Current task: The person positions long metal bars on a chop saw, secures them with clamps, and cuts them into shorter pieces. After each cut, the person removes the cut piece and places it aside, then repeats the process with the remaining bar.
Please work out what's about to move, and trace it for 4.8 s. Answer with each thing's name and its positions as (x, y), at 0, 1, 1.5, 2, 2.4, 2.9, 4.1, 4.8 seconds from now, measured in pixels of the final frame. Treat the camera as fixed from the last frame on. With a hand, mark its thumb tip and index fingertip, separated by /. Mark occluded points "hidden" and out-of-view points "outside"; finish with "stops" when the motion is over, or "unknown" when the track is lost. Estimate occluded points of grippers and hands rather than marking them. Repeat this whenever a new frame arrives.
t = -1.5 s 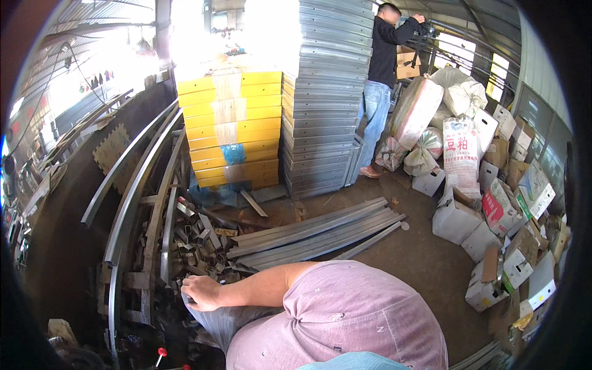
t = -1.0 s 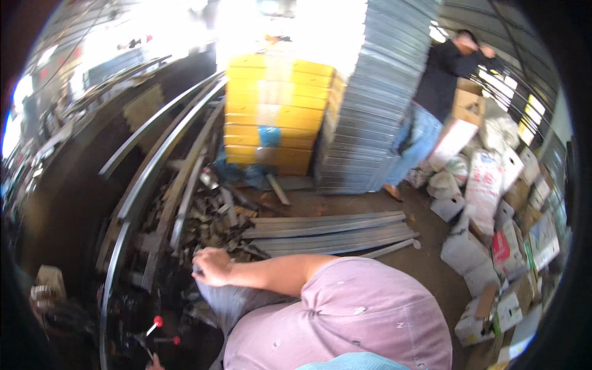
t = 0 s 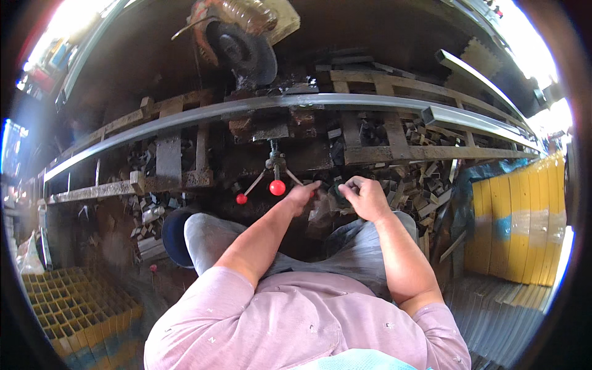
vise handle with three red knobs: (276, 166) (281, 168) (287, 168) (273, 179) stops
long square metal tube: (148, 128) (146, 131) (135, 131) (122, 142) (98, 173) (105, 195) (72, 300) (118, 177)
left hand: (318, 181)/(319, 191) (185, 120)/(189, 123) (190, 115)/(192, 120) (172, 122)/(176, 126) (163, 139)/(169, 137) (120, 175)/(137, 161) (79, 334)/(68, 314) (164, 209)/(185, 180)
right hand: (339, 189)/(346, 189) (323, 185)/(327, 186) (328, 179)/(332, 186) (298, 182)/(299, 163) (244, 156)/(247, 120) (301, 192)/(308, 170) (354, 169)/(356, 144) (470, 248)/(484, 232)

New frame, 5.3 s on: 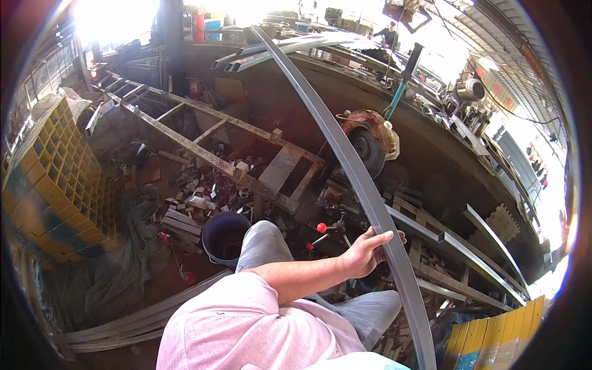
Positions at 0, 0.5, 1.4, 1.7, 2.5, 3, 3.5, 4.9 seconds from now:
long square metal tube: (356, 171) (365, 175) (328, 108) (264, 93) (219, 62) (253, 45) (278, 45) hidden
left hand: (389, 231)/(396, 227) (385, 211)/(389, 211) (322, 209)/(320, 162) (262, 201)/(238, 174) (130, 112)/(132, 110) (209, 63)/(205, 71) (267, 185)/(265, 188) (280, 247)/(266, 237)
right hand: outside outside (332, 186)/(327, 211) (231, 150)/(226, 170) (349, 244)/(340, 249) (374, 274)/(364, 280) (360, 270)/(351, 273) (408, 220)/(403, 223)

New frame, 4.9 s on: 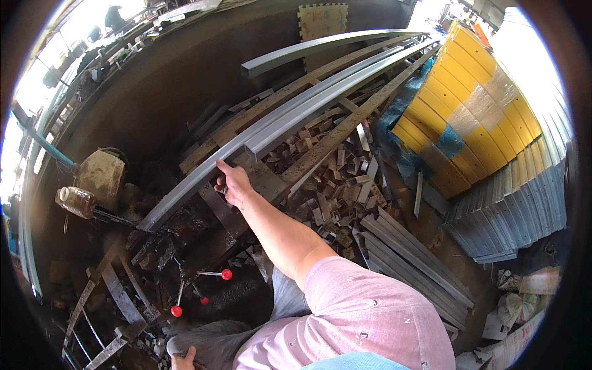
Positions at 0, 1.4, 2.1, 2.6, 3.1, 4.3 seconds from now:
shorter square metal tube: (250, 135) (229, 193) (206, 300) (207, 352) outside outside
left hand: (195, 346)/(187, 344) (134, 343)/(121, 331) outside outside outside outside
right hand: (218, 160)/(218, 169) (214, 198)/(210, 201) (192, 287)/(195, 296) (163, 246)/(165, 254) (134, 119)/(128, 131) outside

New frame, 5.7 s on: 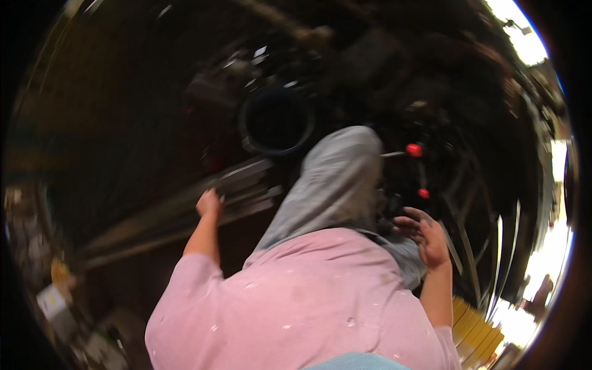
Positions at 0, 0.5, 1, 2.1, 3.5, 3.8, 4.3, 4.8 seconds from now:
vise handle with three red knobs: (417, 161) (417, 161) (405, 144) hidden hidden hidden hidden hidden
left hand: (223, 196)/(215, 193) (369, 140)/(356, 138) (403, 202)/(412, 195) (407, 180)/(405, 167) (409, 187)/(405, 175) (411, 185)/(405, 175) (374, 163)/(374, 157) (370, 160)/(372, 158)
right hand: (422, 220)/(407, 211) (435, 241)/(433, 241) (430, 250)/(429, 256) (421, 271)/(419, 275) stops

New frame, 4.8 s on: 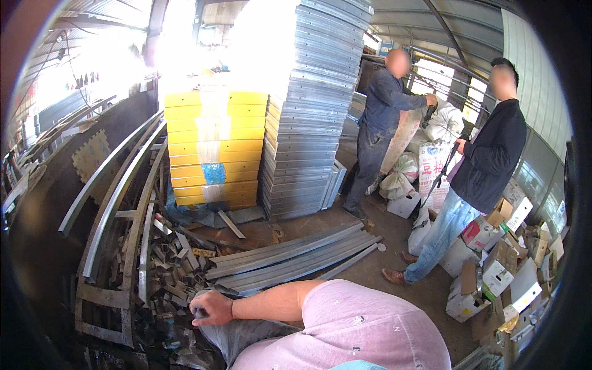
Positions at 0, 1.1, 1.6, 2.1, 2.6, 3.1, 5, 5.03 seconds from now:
right hand: (195, 324)/(198, 312) (194, 326)/(196, 313) (194, 327)/(196, 314) (195, 327)/(196, 314) (194, 327)/(196, 315) (193, 328)/(195, 315) (180, 344)/(177, 334) (180, 342)/(177, 333)

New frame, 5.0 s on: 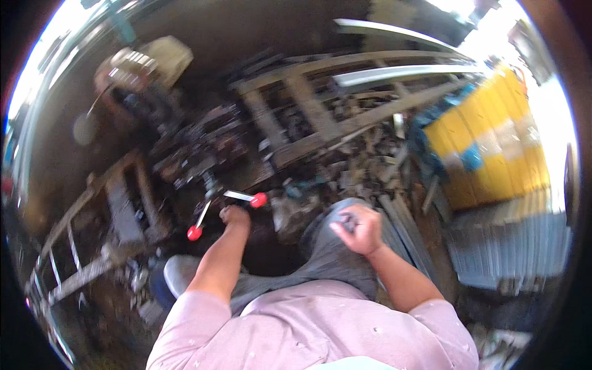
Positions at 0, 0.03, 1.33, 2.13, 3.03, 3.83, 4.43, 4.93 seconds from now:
long square metal tube: (412, 71) (412, 71) (412, 71) (425, 75) (414, 92) (384, 88) (338, 92) (313, 89)
left hand: (238, 215)/(236, 215) (239, 217)/(237, 218) (226, 222)/(220, 222) (210, 222)/(206, 230) (226, 161)/(226, 137) (207, 170)/(207, 148) (216, 178)/(205, 155) (203, 243)/(189, 232)
right hand: (329, 224)/(339, 217) (331, 224)/(341, 217) (302, 194)/(302, 195) (373, 76)/(368, 79) (242, 143)/(227, 143) (312, 118)/(302, 108) (300, 99)/(296, 105) (284, 91)/(283, 98)

